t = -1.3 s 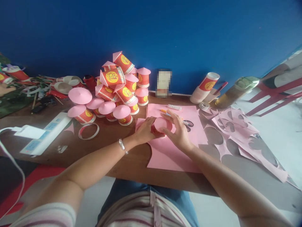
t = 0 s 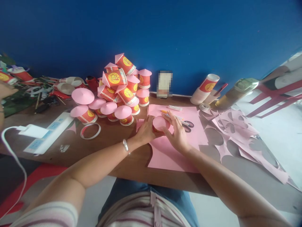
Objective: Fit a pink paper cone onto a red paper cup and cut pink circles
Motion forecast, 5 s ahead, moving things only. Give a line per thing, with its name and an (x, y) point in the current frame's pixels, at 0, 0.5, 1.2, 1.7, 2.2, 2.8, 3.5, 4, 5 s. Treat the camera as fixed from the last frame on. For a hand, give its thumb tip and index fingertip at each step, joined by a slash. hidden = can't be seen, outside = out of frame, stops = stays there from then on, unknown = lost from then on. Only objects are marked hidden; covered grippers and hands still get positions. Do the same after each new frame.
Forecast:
left hand: (165, 133)/(156, 123) (166, 134)/(162, 118) (167, 133)/(161, 121) (164, 135)/(160, 116) (158, 121)/(161, 112) (159, 127)/(161, 114) (160, 130)/(162, 115) (158, 121)/(158, 106) (159, 123)/(161, 111)
right hand: (161, 127)/(166, 110) (169, 116)/(169, 108) (166, 119)/(168, 110) (168, 122)/(172, 108) (159, 128)/(166, 111) (160, 127)/(166, 111) (160, 128)/(166, 111) (165, 125)/(169, 110) (164, 125)/(166, 111)

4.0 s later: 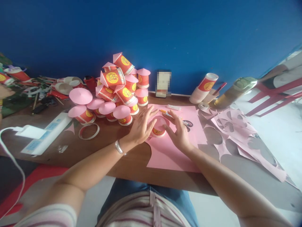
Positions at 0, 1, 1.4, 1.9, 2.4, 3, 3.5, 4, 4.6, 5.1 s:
left hand: (156, 120)/(156, 106) (157, 123)/(160, 110) (158, 121)/(158, 110) (159, 126)/(159, 111) (156, 119)/(156, 110) (157, 120)/(157, 113) (157, 117)/(156, 113) (154, 117)/(153, 109) (156, 121)/(159, 113) (155, 119)/(156, 112)
right hand: (164, 124)/(168, 110) (163, 124)/(165, 111) (164, 123)/(168, 110) (163, 124)/(167, 110) (165, 122)/(168, 110) (167, 118)/(168, 110) (169, 118)/(170, 108) (165, 124)/(168, 108) (163, 128)/(166, 111) (163, 129)/(166, 111)

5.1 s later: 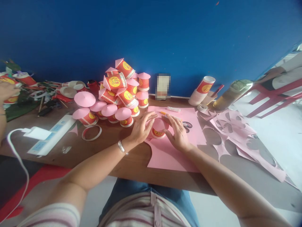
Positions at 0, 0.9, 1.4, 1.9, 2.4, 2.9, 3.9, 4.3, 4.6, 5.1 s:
red paper cup with pink cone top: (159, 128) (159, 128) (159, 128) (160, 129) (160, 130) (160, 130) (159, 126) (160, 126) (137, 132) (104, 128)
right hand: (163, 130)/(166, 112) (160, 128)/(164, 112) (161, 128)/(165, 113) (158, 129)/(163, 112) (161, 129)/(167, 112) (170, 122)/(172, 110) (171, 119)/(170, 113) (169, 120)/(169, 114) (167, 123)/(167, 117) (165, 124)/(165, 120)

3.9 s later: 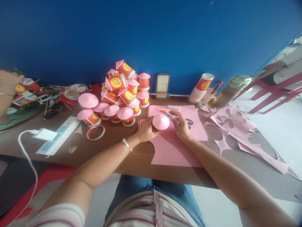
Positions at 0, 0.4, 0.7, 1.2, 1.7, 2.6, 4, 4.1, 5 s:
red paper cup with pink cone top: (160, 124) (161, 123) (140, 130) (107, 127) (104, 126) (101, 122) stops
left hand: (163, 131)/(160, 119) (165, 131)/(161, 117) (145, 137)/(140, 125) (111, 133)/(102, 124) (109, 131)/(101, 126) (102, 131)/(93, 129) (162, 133)/(166, 124) (162, 133)/(166, 124) (142, 137)/(148, 135)
right hand: (171, 117)/(170, 111) (170, 118)/(170, 112) (168, 121)/(168, 115) (166, 121)/(166, 118) (167, 123)/(165, 118) (167, 123)/(164, 118) (181, 120)/(175, 117) stops

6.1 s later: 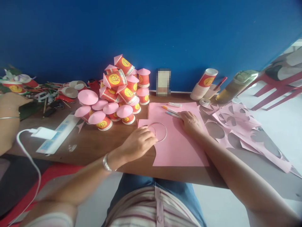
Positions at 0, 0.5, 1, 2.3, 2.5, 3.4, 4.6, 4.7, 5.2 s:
red and white ring: (157, 132) (164, 134) (164, 134) (164, 134) (164, 134) (161, 120) (162, 133) stops
large pink paper sheet: (177, 134) (177, 134) (176, 132) (175, 125) stops
left hand: (154, 141)/(156, 142) (152, 122)/(153, 120) (153, 116)/(154, 118) (148, 109)/(153, 108) (147, 108)/(153, 106) (160, 128)/(162, 116) (157, 141)/(168, 125) stops
right hand: (181, 119)/(178, 115) (183, 118)/(178, 114) (187, 116)/(184, 117) (189, 116)/(186, 115) (189, 115)/(186, 115) (191, 116)/(185, 110) stops

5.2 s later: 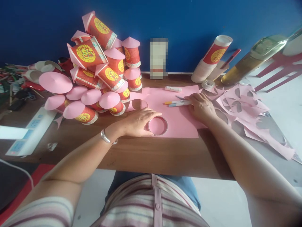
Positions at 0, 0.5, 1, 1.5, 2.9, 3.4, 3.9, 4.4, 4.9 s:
white pen: (176, 102) (176, 102) (176, 102) (176, 102) (167, 111) (174, 105) (187, 90) (183, 97) (186, 97)
orange pen cap: (168, 103) (168, 103) (168, 103) (168, 103) (155, 111) (148, 102) (167, 101) stops
left hand: (152, 134)/(164, 117) (155, 128)/(160, 111) (153, 112)/(154, 104) (151, 112)/(153, 105) (151, 111)/(155, 107) (149, 104)/(149, 103) (167, 103)/(169, 100) (159, 125)/(162, 112) (157, 136)/(158, 119)
right hand: (190, 103)/(184, 98) (188, 103)/(183, 100) (187, 102)/(182, 100) (183, 99)/(181, 99) (174, 112)/(168, 108) (177, 107)/(173, 101) (188, 99)/(186, 92) (186, 99)/(182, 96) (188, 97)/(187, 96)

